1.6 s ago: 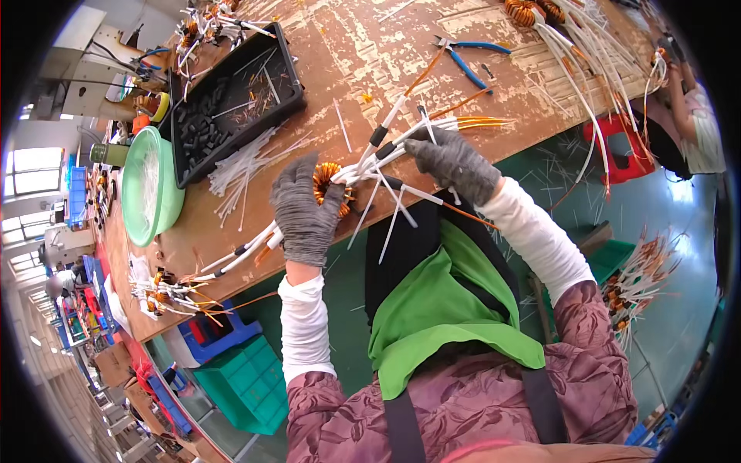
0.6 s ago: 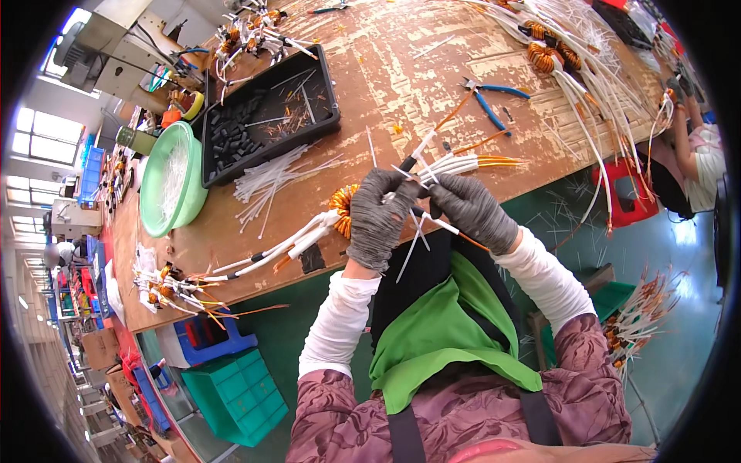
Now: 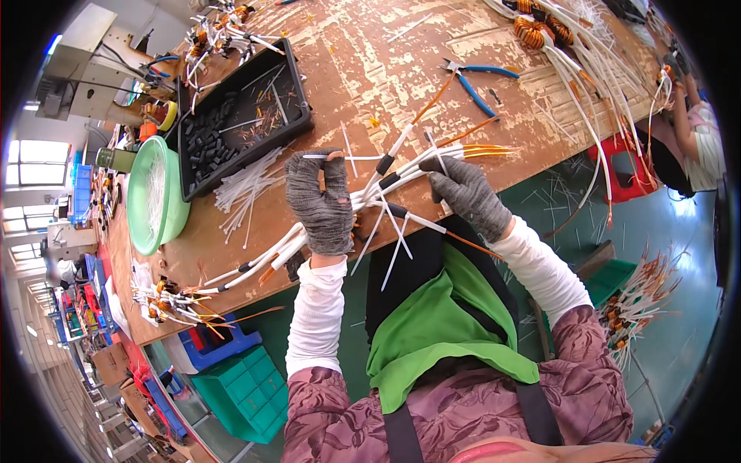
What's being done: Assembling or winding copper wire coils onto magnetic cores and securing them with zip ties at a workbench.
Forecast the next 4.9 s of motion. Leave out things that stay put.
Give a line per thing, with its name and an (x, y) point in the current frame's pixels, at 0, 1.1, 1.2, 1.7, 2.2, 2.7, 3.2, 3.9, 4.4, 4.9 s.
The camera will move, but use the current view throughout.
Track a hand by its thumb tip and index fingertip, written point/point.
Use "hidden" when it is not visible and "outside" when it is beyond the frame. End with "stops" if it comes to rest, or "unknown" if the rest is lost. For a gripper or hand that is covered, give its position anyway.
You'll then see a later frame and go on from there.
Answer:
copper toroidal coil with white-sleeved leads: (351, 208) (353, 221) (353, 222) (328, 208) (331, 217) (331, 216) (331, 216) (336, 212) (340, 212) (345, 205)
white zip tie: (343, 157) (356, 143) (364, 147) (402, 204) (412, 192) (412, 193) (406, 183) (411, 237) stops
white zip tie: (437, 154) (426, 152) (426, 152) (426, 164) (427, 163) (428, 162) (430, 182) (441, 163) (448, 151) (401, 133)
left hand: (340, 155)/(337, 154) (347, 138)/(343, 140) (356, 141)/(351, 143) (400, 202)/(408, 188) (405, 192)/(412, 182) (406, 192)/(410, 180) (412, 203)/(418, 189) (360, 234)/(318, 196) (360, 231)/(322, 193) (366, 222)/(324, 190)
right hand: (435, 176)/(425, 173) (427, 174)/(413, 170) (425, 174)/(411, 171) (423, 188)/(414, 197) (423, 187)/(411, 195) (424, 186)/(413, 194) (414, 211)/(411, 209) (436, 187)/(440, 176) (441, 176)/(442, 161) (390, 157)/(394, 163)

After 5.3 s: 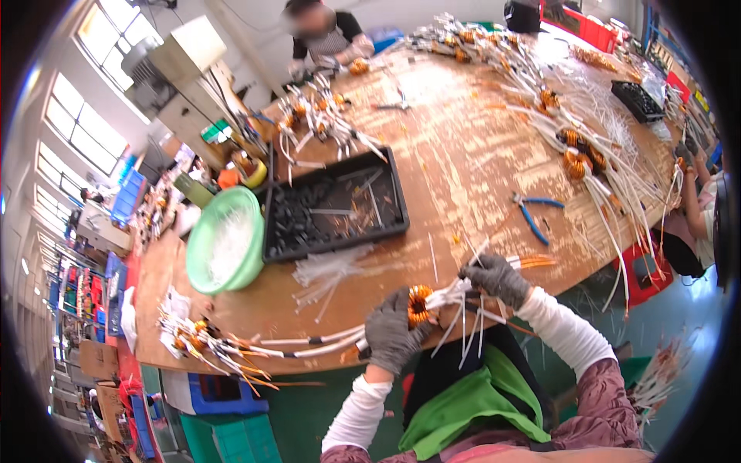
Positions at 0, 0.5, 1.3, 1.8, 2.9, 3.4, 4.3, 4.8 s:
copper toroidal coil with white-sleeved leads: (419, 306) (406, 313) (406, 313) (413, 310) (393, 310) (401, 307) (419, 293) (423, 295)
white zip tie: (475, 255) (446, 295) (406, 282) (427, 254) (453, 273) (461, 300) (465, 316) (465, 316)
left hand: (438, 321)/(408, 292) (454, 302)/(444, 283) (400, 274)/(405, 271) (423, 244)/(426, 246) (440, 279)/(443, 269) (455, 281)/(460, 269) (440, 292)/(426, 268) (435, 299)/(424, 275)
right hand: (468, 270)/(467, 275) (459, 304)/(452, 300) (473, 285)/(465, 296) (474, 268)/(466, 279) (466, 279)/(462, 289) (467, 279)/(464, 286) (492, 279)/(493, 291) (488, 252)/(485, 262)

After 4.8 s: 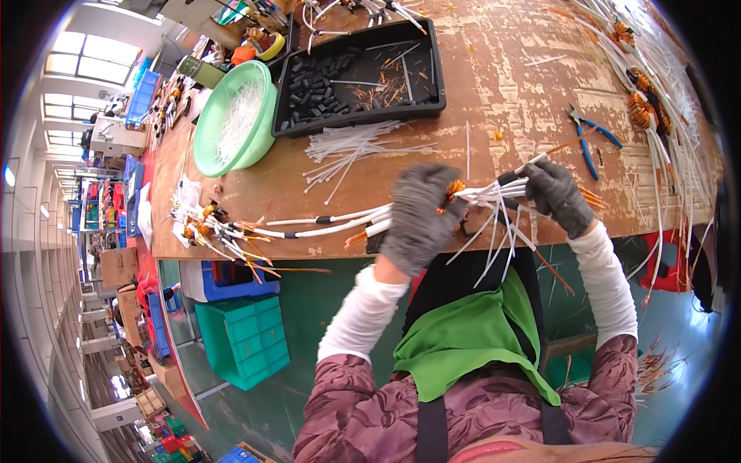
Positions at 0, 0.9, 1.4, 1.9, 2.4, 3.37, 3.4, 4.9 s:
copper toroidal coil with white-sleeved leads: (452, 194) (443, 201) (443, 201) (452, 205) (448, 206) (434, 200) (434, 200) (438, 189)
white zip tie: hidden hidden (338, 139) (437, 110) (456, 123) (507, 172) (506, 173) (487, 225)
left hand: (465, 203)/(456, 172) (341, 174)/(336, 169) (335, 139)/(340, 135) (438, 124)/(440, 114) (458, 117)/(465, 117) (501, 168)/(502, 157) (502, 167)/(502, 156) (484, 242)/(490, 189)
right hand: (534, 167)/(527, 177) (570, 189)/(559, 194) (569, 185)/(559, 191) (474, 175)/(467, 183) (533, 172)/(525, 174) (527, 186)/(512, 191) (527, 186)/(512, 191) (579, 157)/(600, 116)

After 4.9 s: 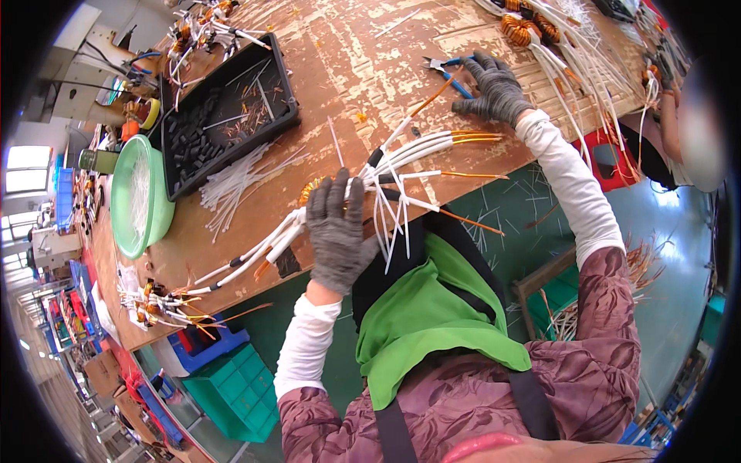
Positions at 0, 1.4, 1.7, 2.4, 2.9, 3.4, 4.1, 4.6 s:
copper toroidal coil with white-sleeved leads: (315, 197) (312, 188) (314, 187) (315, 187) (330, 197) (334, 205) (337, 210) (336, 211)
blue-handled cutting pliers: (452, 71) (416, 156) (413, 165) (391, 170) (412, 140) (418, 127) (396, 125) (375, 144)
bunch of white zip tie tails: hidden (345, 128) (349, 128) (340, 122) (338, 129) (327, 131) (319, 141) (315, 141)
left hand: (385, 227)/(360, 177) (376, 132)/(374, 141) (379, 134)/(374, 143) (368, 122)/(372, 136) (363, 124)/(367, 133) (351, 123)/(353, 137) (329, 123)/(337, 140) (324, 124)/(337, 144)
right hand: (461, 105)/(471, 56) (458, 147)/(422, 117) (456, 161)/(438, 137) (431, 158)/(414, 136) (454, 137)/(426, 99) (455, 136)/(443, 104) (444, 123)/(420, 98) (404, 125)/(378, 112)

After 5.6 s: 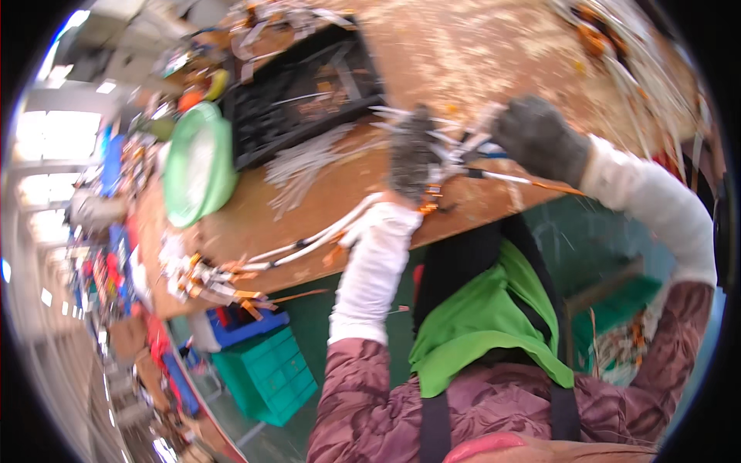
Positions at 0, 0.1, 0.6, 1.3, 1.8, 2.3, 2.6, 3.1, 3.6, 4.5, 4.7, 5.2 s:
copper toroidal coil with white-sleeved leads: (426, 197) (440, 189) (433, 178) (418, 177) (395, 175) (375, 187) (399, 192) (366, 204) (398, 198) (385, 190) stops
blue-handled cutting pliers: (486, 148) (502, 154) (599, 108) (605, 117) stops
bunch of white zip tie tails: (405, 125) (425, 120) hidden hidden hidden hidden hidden hidden hidden hidden hidden hidden
left hand: (437, 130)/(432, 112) (462, 127)/(450, 105) (206, 153)/(181, 155) (426, 225)/(407, 165) (413, 250)/(382, 177) (348, 221)/(387, 192) (402, 221)/(418, 191) (340, 151)/(350, 211) (360, 218)/(356, 215) (482, 156)/(482, 171) (469, 148)/(472, 167) (466, 146)/(473, 160)
right hand: (508, 141)/(505, 137) (528, 147)/(525, 138) (617, 125)/(614, 102) (622, 124)/(627, 106) (656, 154)/(660, 140) (665, 174)/(670, 167) (582, 214)/(600, 179) (529, 208)/(541, 187) (501, 169)/(508, 159) (590, 100)/(594, 100) (620, 116)/(627, 109) (518, 146)/(519, 141)

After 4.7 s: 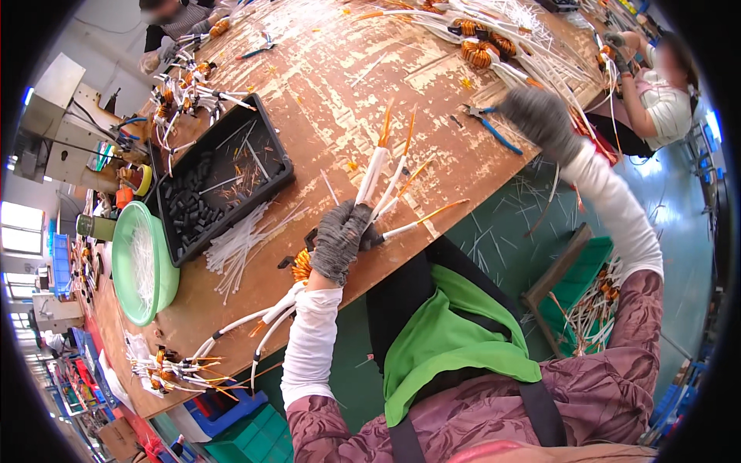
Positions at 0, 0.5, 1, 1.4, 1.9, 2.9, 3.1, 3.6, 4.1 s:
copper toroidal coil with white-sleeved leads: (306, 266) (307, 265) (306, 265) (304, 269) (316, 268) (345, 271) (347, 273) (354, 280) (338, 275)
left hand: (367, 204)/(375, 219) (363, 204)/(374, 214) (370, 211)/(374, 217) (363, 208)/(368, 217) (374, 201)/(380, 208) (401, 215)/(397, 211) (405, 218)/(401, 217) (410, 239)/(408, 230) (407, 229)/(401, 216)
right hand: (503, 116)/(509, 106) (415, 183)/(414, 178) (403, 185)/(396, 166) (417, 187)/(412, 173) (448, 113)/(442, 103) (363, 42)/(365, 41) (234, 155)/(220, 152) (221, 177)/(217, 166) (223, 148)/(231, 155)

